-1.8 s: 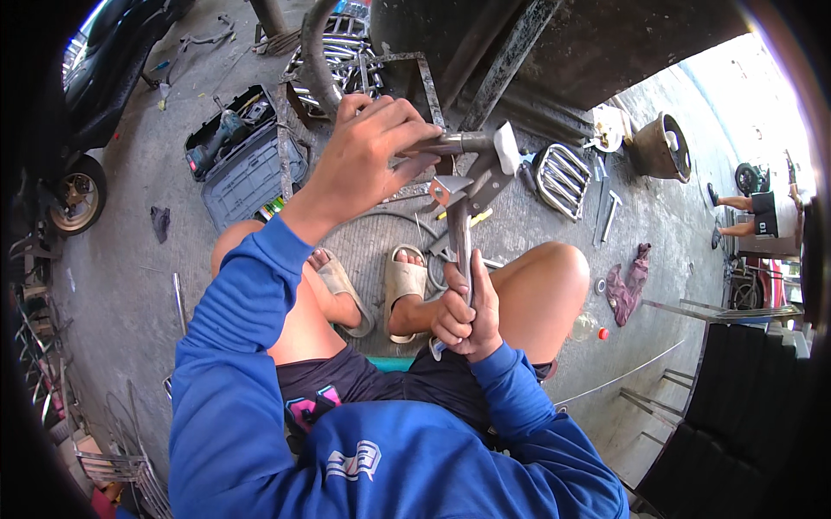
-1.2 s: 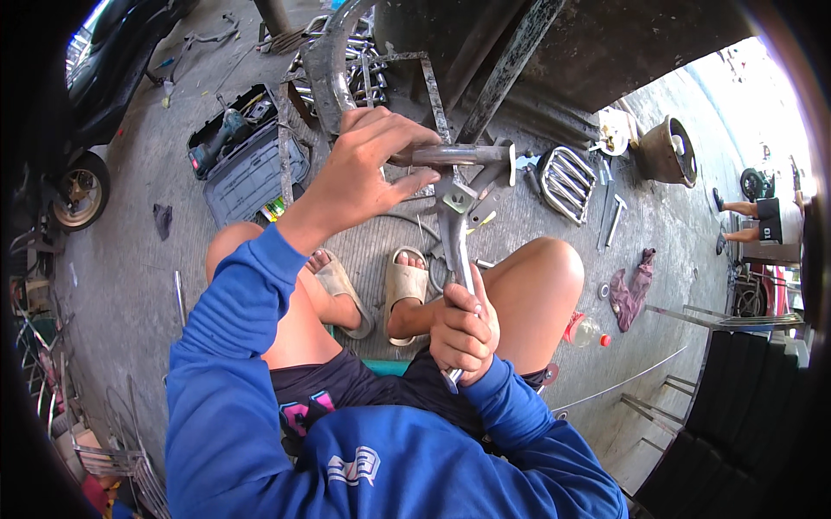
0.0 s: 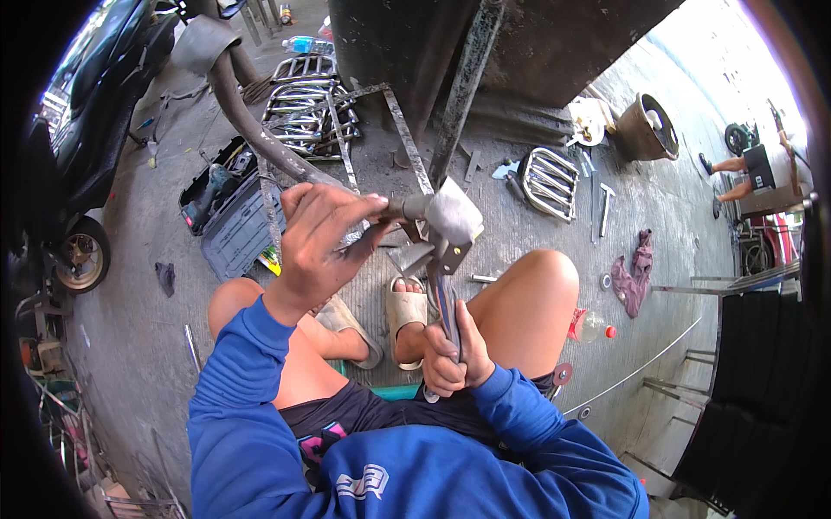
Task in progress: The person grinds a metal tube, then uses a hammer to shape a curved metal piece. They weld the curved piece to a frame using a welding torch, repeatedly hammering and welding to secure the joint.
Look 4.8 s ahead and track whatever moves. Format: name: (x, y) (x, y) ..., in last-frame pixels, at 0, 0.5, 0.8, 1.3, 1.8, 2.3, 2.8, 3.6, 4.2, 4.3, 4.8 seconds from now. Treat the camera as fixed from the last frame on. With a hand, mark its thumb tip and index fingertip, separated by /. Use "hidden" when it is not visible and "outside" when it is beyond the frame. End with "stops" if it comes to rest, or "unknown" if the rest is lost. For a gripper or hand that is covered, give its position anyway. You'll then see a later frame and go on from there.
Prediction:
curved metal motorcycle stand with chrome lever: (410, 208) (423, 225) (422, 174) (410, 186) (419, 191) (426, 197) (417, 193) (407, 219) (373, 264) (374, 266) (386, 266)
left hand: (380, 226)/(384, 200) (386, 237)/(370, 205) (403, 192)/(393, 125) (380, 177)/(388, 153) (402, 194)/(402, 177) (403, 201)/(405, 180) (386, 208)/(388, 184) (387, 228)/(384, 207) (356, 277)/(346, 280) (364, 286)/(345, 282) (373, 272)/(353, 277)
right hand: (467, 299)/(454, 352) (484, 302)/(475, 363) (465, 287)/(485, 341) (464, 282)/(481, 318) (467, 286)/(483, 316) (466, 279)/(477, 307) (455, 297)/(456, 338) (469, 308)/(455, 371) (465, 357)/(425, 372) (463, 360)/(414, 370) (466, 358)/(411, 374)

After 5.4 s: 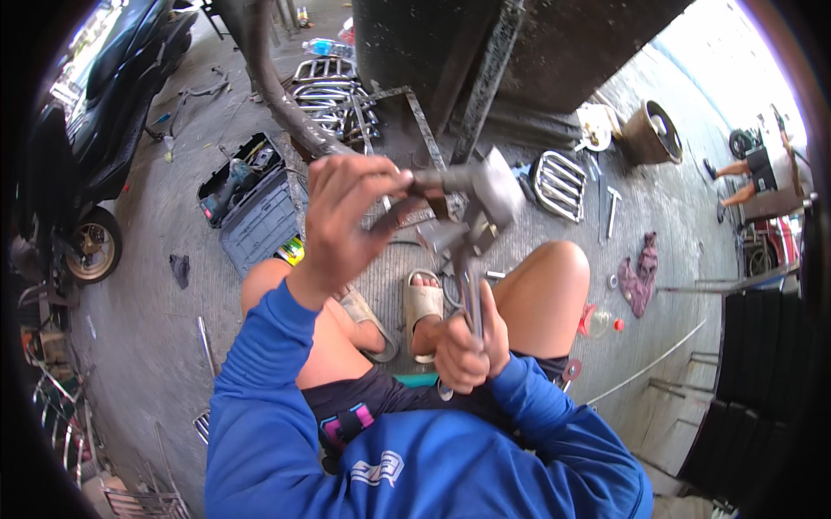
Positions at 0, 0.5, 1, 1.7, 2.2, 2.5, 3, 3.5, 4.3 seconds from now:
curved metal motorcycle stand with chrome lever: (435, 182) (405, 190) (428, 202) (432, 202) (434, 199) (420, 203) stops
yellow electrode holder: (475, 239) (475, 239) (475, 239) (475, 239) (475, 239) (470, 239) (525, 201) (557, 234) (547, 229)
left hand: (411, 204)/(404, 181) (396, 193)/(391, 177) (418, 202)/(412, 191) (414, 203)/(408, 197) (411, 194)/(410, 175) (230, 311)/(226, 310) (287, 373)/(287, 368) (331, 274)/(333, 282) (328, 287)/(331, 288)
right hand: (486, 279)/(481, 346) (436, 252)/(438, 280) (449, 253)/(451, 271) (474, 247)/(454, 261) (467, 251)/(475, 266) (456, 249)/(475, 256) (543, 180)/(528, 196) (581, 223)/(565, 225) (565, 236)/(543, 230)

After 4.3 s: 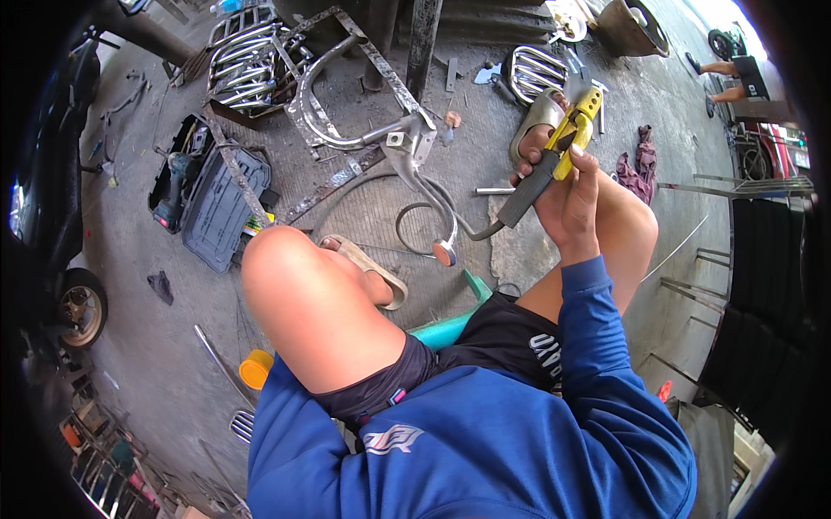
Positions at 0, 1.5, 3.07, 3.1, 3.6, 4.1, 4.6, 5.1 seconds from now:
yellow electrode holder: (558, 149) (563, 213) (603, 212) (605, 211) (610, 207) (614, 209) (612, 191) (538, 128)
welding rod: hidden (435, 54) (617, 49) (617, 48) (605, 47) (613, 56) (604, 86) (449, 73)
white-framed sunglasses: hidden hidden hidden hidden (664, 477) (653, 491) hidden hidden
left hand: (308, 249)/(312, 248) (520, 123)/(506, 109) unknown
right hand: (574, 149)/(543, 143) (533, 235)/(501, 209) (613, 200)/(576, 176) (612, 200)/(576, 178) (606, 202)/(570, 182) (604, 194)/(571, 183) (582, 190)/(590, 157) (489, 170)/(540, 99)

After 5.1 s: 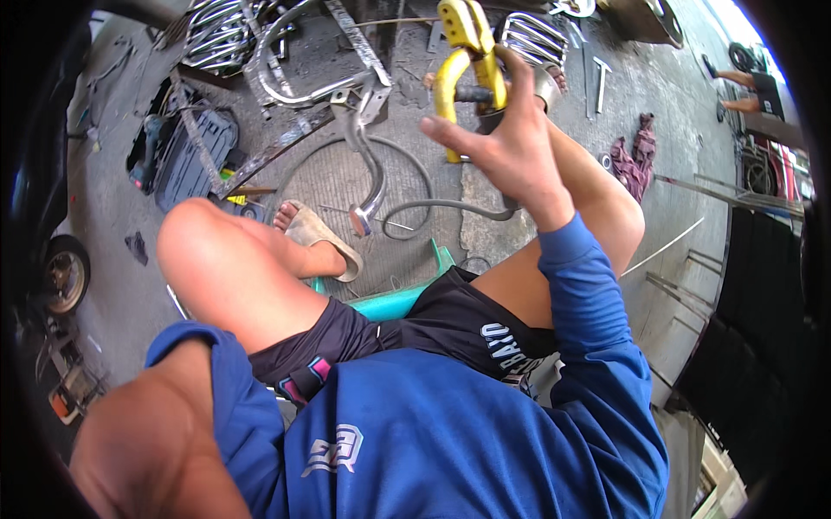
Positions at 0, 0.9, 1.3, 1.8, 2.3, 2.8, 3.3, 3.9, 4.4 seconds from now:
curved metal motorcycle stand with chrome lever: (343, 87) (343, 87) (343, 87) (324, 93) (324, 95) (332, 87) (341, 80) (343, 80) (335, 85)
yellow electrode holder: (480, 75) (478, 95) (476, 93) (478, 90) (478, 93) (474, 97) (470, 99) (453, 94) (484, 99)
welding rod: (390, 21) (388, 27) (387, 30) (417, 32) (420, 34) (396, 36) (394, 37) (378, 24) (397, 35)
left hand: (457, 356)/(462, 288) (431, 299)/(440, 251) (321, 73)/(318, 63) (333, 96)/(329, 81) (333, 97)/(328, 82) (329, 93)/(326, 84) stops
right hand: (429, 126)/(505, 52) (435, 137)/(505, 66) (433, 137)/(499, 61) (433, 138)/(502, 69) (438, 136)/(501, 65) (433, 150)/(497, 73) (440, 154)/(491, 73) (429, 155)/(474, 70) (455, 152)/(497, 72)

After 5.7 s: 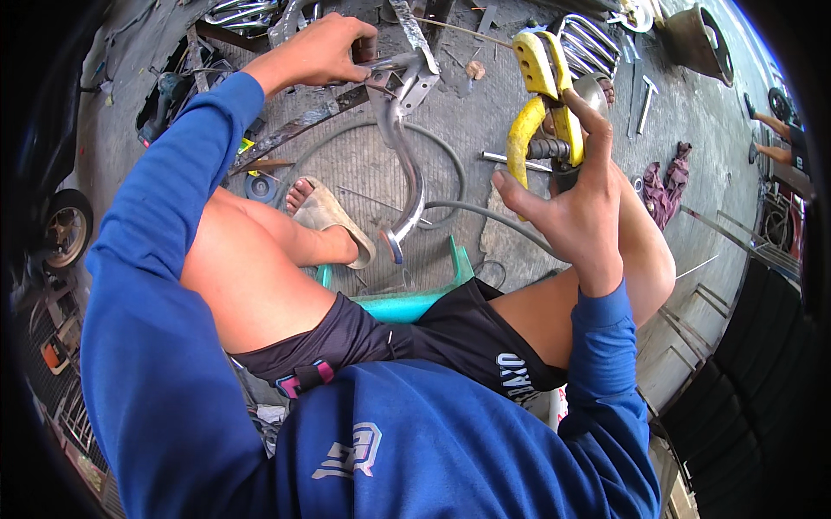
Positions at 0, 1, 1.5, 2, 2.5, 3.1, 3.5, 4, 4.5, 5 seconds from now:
yellow electrode holder: (547, 119) (553, 102) (555, 107) (564, 113) (561, 108) (581, 105) (569, 106) (570, 112) (563, 112) (607, 163)
welding rod: (461, 29) (464, 18) (467, 23) (476, 27) (474, 18) (493, 15) (478, 23) (493, 30) (485, 29) (508, 56)
right hand: (506, 179)/(571, 98) (518, 149)/(578, 85) (515, 156)/(578, 87) (526, 162)/(588, 91) (525, 160)/(588, 83) (550, 128)/(594, 90) (531, 149)/(588, 87) (530, 161)/(588, 92) (525, 157)/(586, 89) (571, 230)/(629, 137)

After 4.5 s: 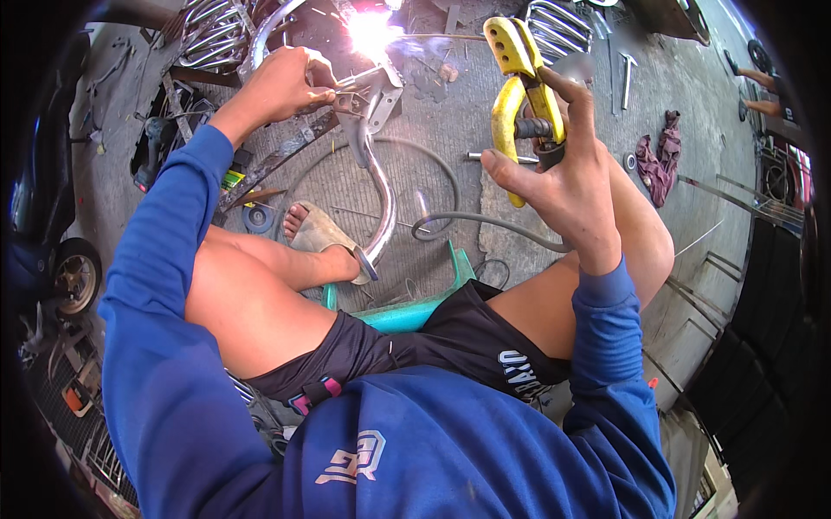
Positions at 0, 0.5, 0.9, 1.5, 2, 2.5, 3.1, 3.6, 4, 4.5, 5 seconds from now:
yellow electrode holder: (525, 104) (577, 148) (563, 154) (574, 141) (568, 141) (575, 138) (566, 147) (563, 145) (591, 136) (575, 137) (572, 129)
welding rod: (431, 35) (458, 58) (448, 77) (457, 68) (451, 72) (458, 65) (453, 77) (450, 77) (469, 53) (454, 63) (449, 53)
left hand: (327, 94)/(330, 84) (322, 97)/(322, 86) (320, 97)/(318, 84) (319, 97)/(318, 83) (319, 94)/(318, 77) (319, 98)/(319, 83) (321, 95)/(318, 83) (310, 95)/(311, 71) (315, 99)/(319, 63) stops
right hand: (493, 156)/(545, 75) (548, 223)/(598, 117) (538, 243)/(585, 117) (552, 226)/(593, 116) (549, 234)/(594, 115) (546, 218)/(604, 104) (545, 243)/(588, 119) (542, 242)/(586, 117) (564, 219)/(617, 114) (550, 229)/(599, 111) (546, 215)/(592, 108)

